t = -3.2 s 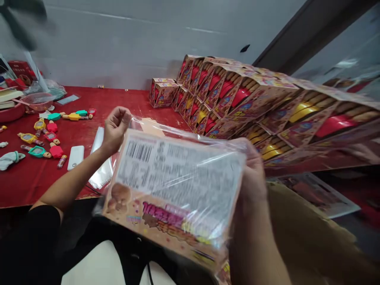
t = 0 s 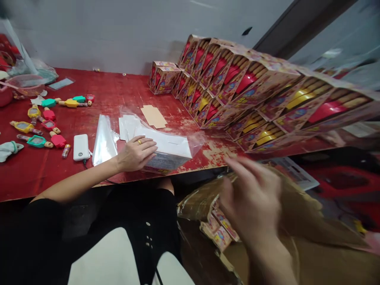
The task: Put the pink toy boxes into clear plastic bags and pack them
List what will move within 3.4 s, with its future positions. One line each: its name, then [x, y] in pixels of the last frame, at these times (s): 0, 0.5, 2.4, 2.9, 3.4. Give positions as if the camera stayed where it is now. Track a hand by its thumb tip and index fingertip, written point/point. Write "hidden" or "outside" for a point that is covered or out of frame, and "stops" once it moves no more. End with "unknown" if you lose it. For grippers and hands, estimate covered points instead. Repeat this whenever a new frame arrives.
pink toy box: [163, 150] [163, 152] [188, 144] [230, 189] [257, 217]
clear plastic bag: [165, 144] [165, 147] [189, 142] [232, 190] [259, 219]
left hand: [155, 156]/[159, 151] [137, 116]/[137, 118] [151, 127]/[152, 118] unknown

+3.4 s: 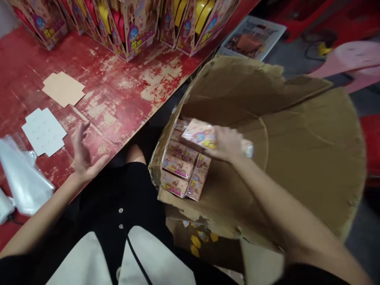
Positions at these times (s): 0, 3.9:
left hand: [111, 159]/[82, 122] [26, 118]/[43, 116]
right hand: [199, 148]/[215, 130] [120, 125]/[130, 109]

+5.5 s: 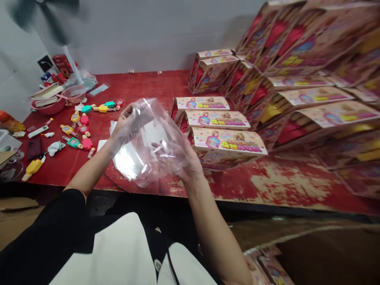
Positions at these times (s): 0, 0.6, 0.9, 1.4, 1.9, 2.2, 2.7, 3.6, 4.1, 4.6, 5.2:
pink toy box: [227, 148] [227, 148] [228, 147] [211, 168] [205, 167] [205, 167] [205, 167] [205, 167] [201, 165] [240, 204] [198, 174]
clear plastic bag: [151, 141] [212, 174] [298, 225] outside [342, 171] [328, 150] [218, 139] [213, 156] [202, 161] [239, 198] [207, 163]
left hand: [138, 104]/[137, 109] [190, 159]/[188, 158] [200, 156]/[200, 137] [222, 176]/[254, 147] [333, 147]/[332, 155] [260, 106]/[283, 104] [176, 135]/[181, 135] [172, 149]/[165, 151] [174, 154]/[169, 155] [198, 125]/[187, 126] [172, 131]/[169, 121]
right hand: [183, 137]/[167, 142] [243, 162]/[236, 165] [366, 187]/[378, 200] outside [374, 177]/[376, 174] outside [245, 169]/[240, 162] [224, 182]/[227, 185] [207, 176]/[213, 175] unknown

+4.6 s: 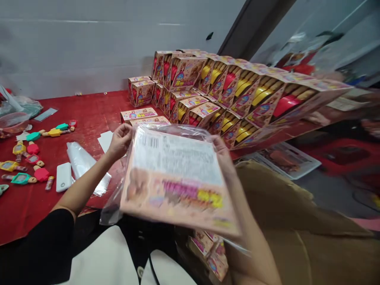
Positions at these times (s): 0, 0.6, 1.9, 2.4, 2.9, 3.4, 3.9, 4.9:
pink toy box: [177, 180] [153, 170] [153, 170] [153, 170] [154, 169] [159, 168] [161, 167] [163, 170]
clear plastic bag: [173, 176] [153, 159] [132, 160] [140, 159] [149, 165] [157, 163] [159, 162] [153, 163]
thin adhesive backing strip: hidden hidden hidden hidden hidden [231, 202] [219, 182] [204, 156]
left hand: [135, 134]/[131, 137] [123, 143]/[119, 135] [117, 139]/[107, 123] [113, 136]/[109, 125] [142, 187]/[148, 176] [148, 174]/[153, 168] [148, 176]/[154, 168] [150, 177]/[154, 172]

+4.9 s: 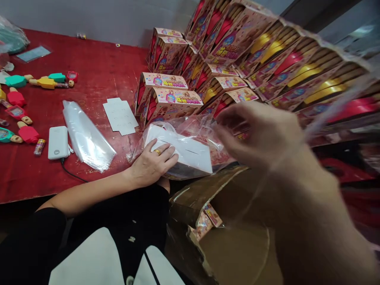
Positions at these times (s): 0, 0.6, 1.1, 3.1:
clear plastic bag: [181, 146] [193, 148] [194, 144] [200, 147]
thin adhesive backing strip: [291, 150] [238, 155] [227, 136] hidden
left hand: [170, 162]/[175, 157] [170, 164]/[173, 161] [174, 149]/[189, 141] [182, 100]/[180, 100]
right hand: [220, 125]/[220, 121] [235, 125]/[238, 123] [244, 132]/[240, 129] [303, 249]/outside

